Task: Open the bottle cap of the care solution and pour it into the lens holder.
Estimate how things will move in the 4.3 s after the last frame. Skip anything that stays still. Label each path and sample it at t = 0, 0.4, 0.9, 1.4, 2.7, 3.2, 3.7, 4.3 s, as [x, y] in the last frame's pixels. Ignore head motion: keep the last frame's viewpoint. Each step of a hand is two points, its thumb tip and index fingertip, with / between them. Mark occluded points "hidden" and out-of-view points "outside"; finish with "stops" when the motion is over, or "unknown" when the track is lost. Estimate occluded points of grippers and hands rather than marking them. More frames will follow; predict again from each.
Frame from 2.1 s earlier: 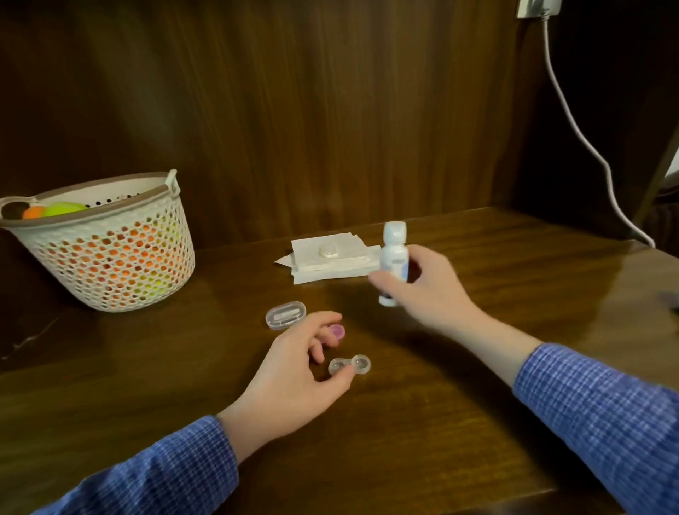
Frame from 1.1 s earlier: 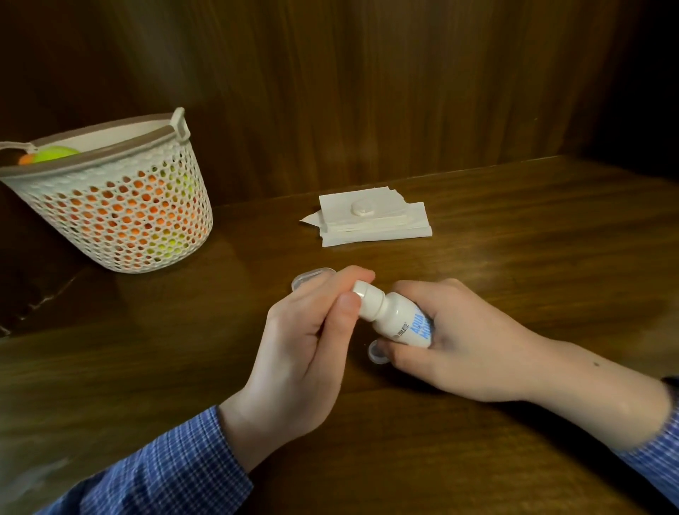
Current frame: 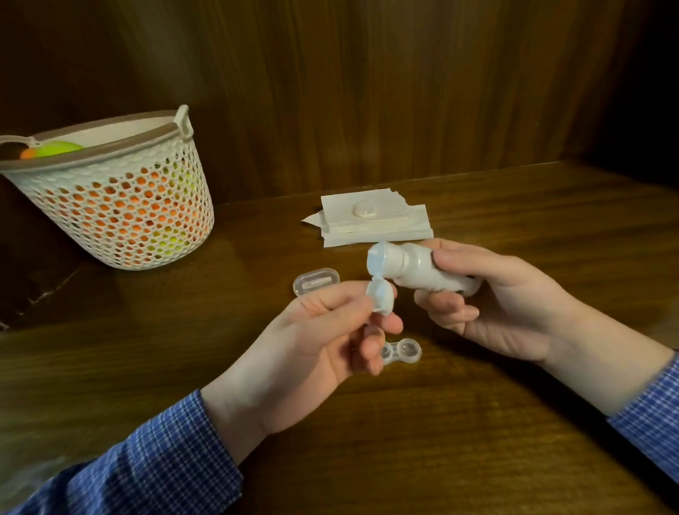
white care solution bottle: [422, 268] [394, 273] [446, 271] [426, 287] [419, 289] stops
left hand: [373, 299]/[402, 301] [387, 322]/[411, 328] [361, 297]/[356, 355] [391, 365]/[387, 315] [390, 362]/[382, 321] stops
right hand: [431, 263]/[401, 259] [405, 258]/[368, 278] [439, 241]/[430, 256] [404, 273]/[400, 297] [395, 281]/[394, 294] [404, 284]/[396, 295] stops

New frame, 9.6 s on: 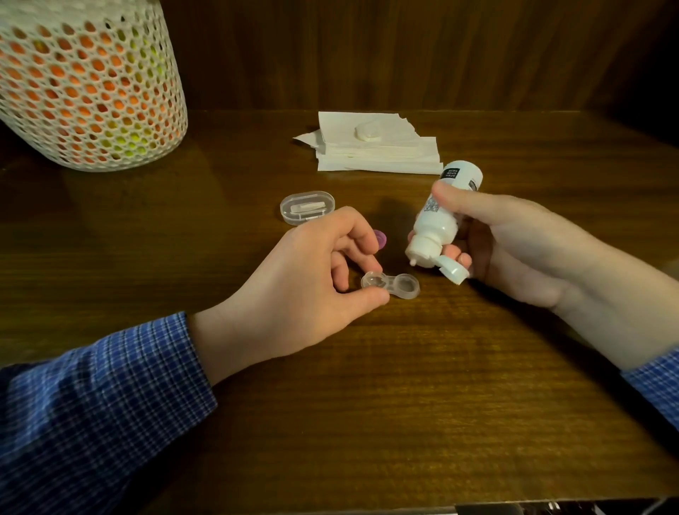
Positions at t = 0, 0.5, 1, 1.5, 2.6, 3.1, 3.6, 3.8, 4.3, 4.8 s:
white care solution bottle: [443, 212] [457, 204] [462, 201] [467, 198] [450, 219] stops
clear double-well lens holder: [390, 285] [393, 285] [420, 304] [424, 298] [410, 289] stops
left hand: [387, 293]/[379, 252] [400, 314]/[384, 248] [387, 334]/[410, 283] [433, 315]/[441, 218] [412, 295]/[408, 226] stops
right hand: [433, 185]/[412, 211] [451, 173]/[431, 196] [449, 174]/[438, 201] [457, 168]/[447, 190] [435, 202]/[416, 213] stops

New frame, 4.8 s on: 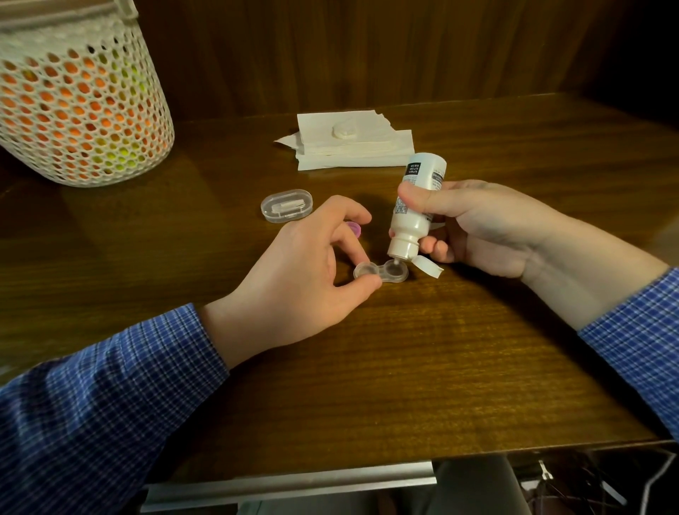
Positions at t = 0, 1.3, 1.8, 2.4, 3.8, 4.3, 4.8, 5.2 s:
white care solution bottle: [415, 205] [417, 202] [416, 203] [416, 203] [436, 187] [415, 204] stops
right hand: [396, 188]/[386, 202] [398, 192]/[387, 204] [397, 192]/[387, 202] [397, 195]/[387, 203] [431, 154]/[420, 176] [396, 187]/[387, 205] [392, 194]/[386, 193] [398, 187]/[387, 199]

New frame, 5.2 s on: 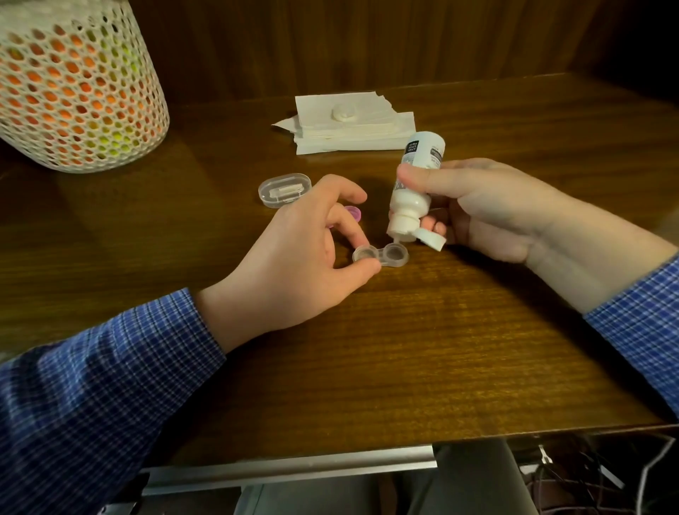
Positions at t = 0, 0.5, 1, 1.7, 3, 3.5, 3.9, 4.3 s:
white care solution bottle: [415, 185] [449, 167] [422, 162] [427, 156] [428, 160] stops
left hand: [381, 259]/[368, 195] [383, 265]/[374, 201] [424, 174]/[431, 127] [439, 161]/[433, 139] [438, 175]/[430, 171] [438, 172]/[428, 172] [437, 170]/[428, 169] [439, 169]/[426, 157]
right hand: [399, 168]/[388, 182] [444, 137]/[419, 165] [402, 154]/[392, 184] [461, 86]/[443, 98] [432, 137]/[434, 96] [432, 135]/[430, 105] [428, 136]/[427, 112] [447, 167]/[461, 105]

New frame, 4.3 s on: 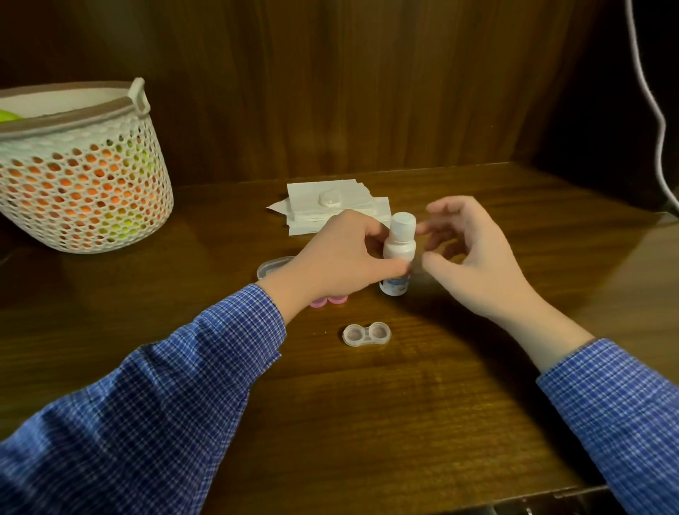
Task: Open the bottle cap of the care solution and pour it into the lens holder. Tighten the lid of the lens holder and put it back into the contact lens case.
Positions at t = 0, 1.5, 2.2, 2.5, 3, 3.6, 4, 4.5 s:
white care solution bottle: [398, 256] [551, 207] [544, 215] stops
clear double-well lens holder: [366, 334] [366, 334] [361, 334] [341, 335] [313, 340] stops
pink round lens holder lid: [337, 298] [337, 298] [337, 298] [337, 298] [337, 298] [340, 294] [339, 294] [334, 283]
left hand: [410, 260]/[400, 247] [328, 347]/[325, 323] [352, 349]/[348, 287] [336, 344]/[334, 284] [305, 346]/[304, 289] [310, 342]/[310, 290] stops
right hand: [417, 256]/[424, 210] [528, 232]/[571, 208] [367, 349]/[354, 293] [347, 347]/[332, 298] [338, 307]/[333, 268] [336, 307]/[333, 291] [339, 313]/[326, 291] [337, 286]/[320, 275]

